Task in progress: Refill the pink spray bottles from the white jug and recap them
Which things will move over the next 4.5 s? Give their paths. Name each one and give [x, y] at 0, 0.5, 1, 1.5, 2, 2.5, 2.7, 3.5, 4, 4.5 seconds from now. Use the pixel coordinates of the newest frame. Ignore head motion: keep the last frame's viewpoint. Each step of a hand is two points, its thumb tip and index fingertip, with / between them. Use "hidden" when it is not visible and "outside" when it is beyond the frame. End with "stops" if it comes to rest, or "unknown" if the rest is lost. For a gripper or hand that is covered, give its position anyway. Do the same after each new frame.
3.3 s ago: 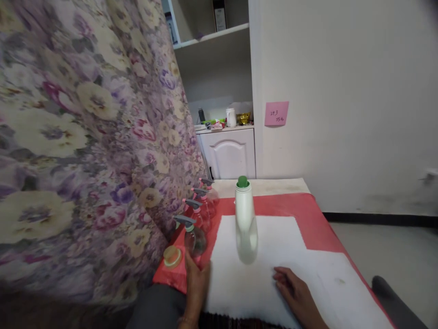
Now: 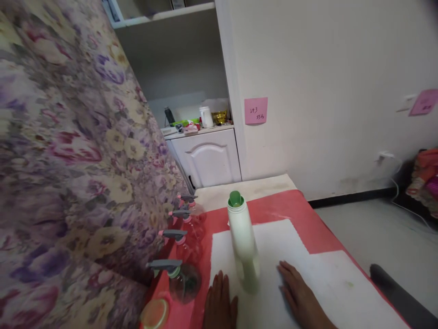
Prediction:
left hand: [228, 297]/[226, 278] [229, 297]/[226, 278] [230, 298]/[226, 278] [229, 297]/[225, 278] [231, 289]/[228, 271] [231, 291]/[228, 274] [230, 293]/[227, 275] [248, 287]/[239, 269] [251, 275]/[243, 258] [251, 270]/[243, 256]
right hand: [286, 285]/[280, 268] [284, 289]/[278, 272] [285, 289]/[279, 273] [286, 286]/[278, 271] [294, 293]/[286, 277] [296, 296]/[288, 281] stops

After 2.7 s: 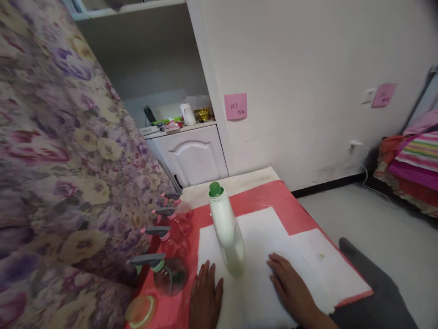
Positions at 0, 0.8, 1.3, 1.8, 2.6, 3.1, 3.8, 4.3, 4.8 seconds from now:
white jug with green spout: [227, 230] [227, 230] [227, 230] [227, 230] [229, 226] [226, 226] [235, 219] [237, 227] [237, 227]
left hand: [217, 282]/[214, 267] [231, 273]/[224, 258] [234, 261]/[227, 248] [234, 257]/[227, 245] [237, 257]/[231, 247] [242, 247]/[238, 244] [251, 241]/[247, 237] [238, 268]/[235, 259] [225, 290]/[226, 287]
right hand: [275, 277]/[269, 263] [276, 278]/[269, 265] [275, 277]/[269, 264] [274, 276]/[268, 264] [274, 277]/[268, 266] [274, 276]/[267, 265] [275, 276]/[268, 265] [275, 279]/[269, 267] [266, 287]/[261, 275]

